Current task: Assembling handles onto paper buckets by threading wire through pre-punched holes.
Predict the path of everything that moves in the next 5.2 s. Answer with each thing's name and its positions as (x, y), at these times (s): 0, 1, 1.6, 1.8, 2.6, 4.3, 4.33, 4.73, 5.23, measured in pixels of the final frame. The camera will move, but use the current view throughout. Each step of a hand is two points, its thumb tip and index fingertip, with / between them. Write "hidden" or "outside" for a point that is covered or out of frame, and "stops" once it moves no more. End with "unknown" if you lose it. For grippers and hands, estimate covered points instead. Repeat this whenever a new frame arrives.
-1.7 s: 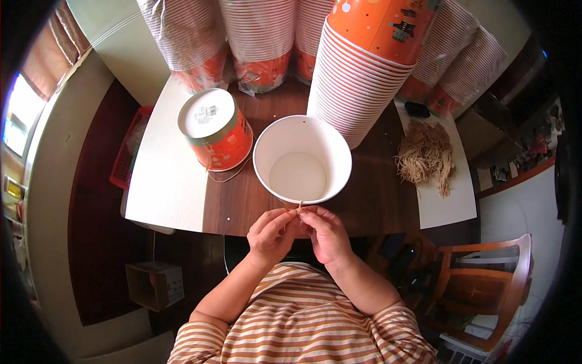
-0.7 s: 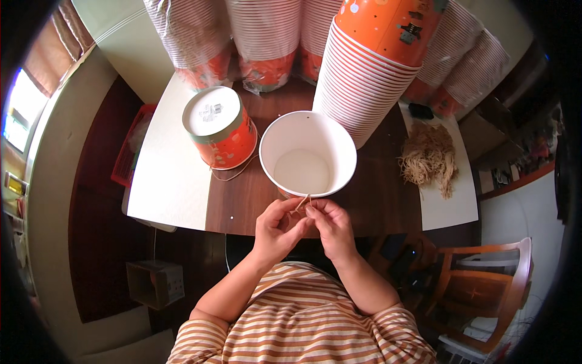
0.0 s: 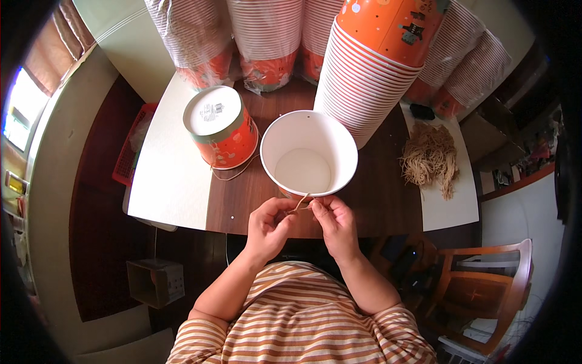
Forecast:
orange paper bucket with white interior: (308, 155) (309, 154) (309, 154) (310, 154) (311, 155) (295, 134) (295, 134) (294, 132) (338, 164)
tan twine handle string: (301, 205) (304, 204) (302, 208) (303, 210) (302, 205) (301, 202) (301, 201) (312, 217) (305, 244)
left hand: (296, 213)/(295, 208) (293, 213)/(294, 213) (292, 220)/(295, 220) (295, 225)/(296, 224) (295, 222)/(294, 219) (295, 221)/(294, 218) (295, 221)/(294, 218) (313, 248)/(315, 242) (259, 273)/(266, 275)
right hand: (314, 204)/(310, 201) (305, 209)/(301, 209) (310, 204)/(304, 205) (304, 218)/(300, 216) (300, 215)/(300, 213) (302, 173)/(311, 175) (301, 175)/(311, 176) (303, 173)/(303, 154) (390, 194)/(384, 165)

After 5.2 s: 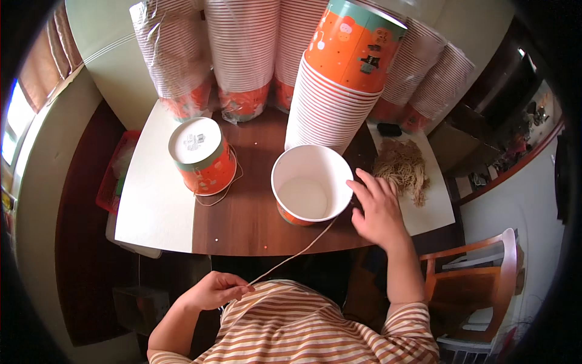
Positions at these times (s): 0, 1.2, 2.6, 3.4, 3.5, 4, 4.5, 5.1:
tan twine handle string: (286, 260) (288, 275) (317, 249) (337, 225) (340, 230) (342, 224) (282, 162) (277, 196)
left hand: (246, 290)/(253, 291) (278, 288)/(283, 296) (278, 281)/(280, 278) (272, 164)/(276, 163) (271, 164)/(275, 162) (271, 162)/(276, 161) (275, 164)/(279, 162) (272, 197)/(273, 198)
right hand: (361, 207)/(353, 182) (293, 292)/(287, 263) (293, 277)/(290, 275) (291, 168)/(293, 170) (290, 166)/(292, 169) (289, 160)/(292, 164) (288, 162)/(291, 166) (286, 200)/(285, 193)

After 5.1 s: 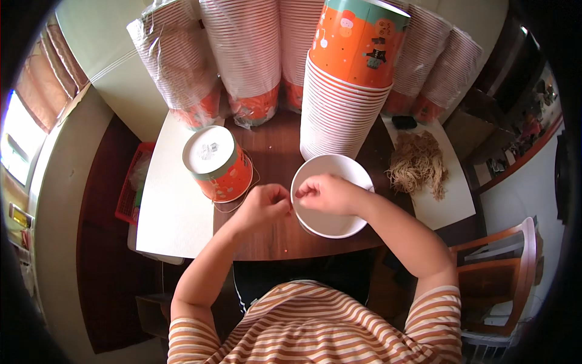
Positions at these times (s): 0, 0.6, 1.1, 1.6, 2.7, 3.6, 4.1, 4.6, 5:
orange paper bucket with white interior: (332, 196) (326, 204) (323, 202) (316, 208) (322, 209) (292, 197) (276, 202) stops
tan twine handle string: (294, 199) (313, 237) (298, 232) (296, 225) (296, 231) (286, 211) (274, 212) stops
left hand: (288, 200)/(290, 202) (279, 261)/(282, 262) (287, 232)/(290, 228) (287, 240)/(292, 240) (290, 254)/(290, 250) (285, 254)/(279, 251) (280, 258)/(274, 255) (281, 260)/(278, 254) (281, 258)/(279, 253)
right hand: (303, 203)/(301, 195) (337, 249)/(335, 242) (307, 244)/(310, 238) (308, 212)/(308, 203) (313, 261)/(312, 258) (299, 248)/(296, 243) (289, 252)/(283, 248) stops

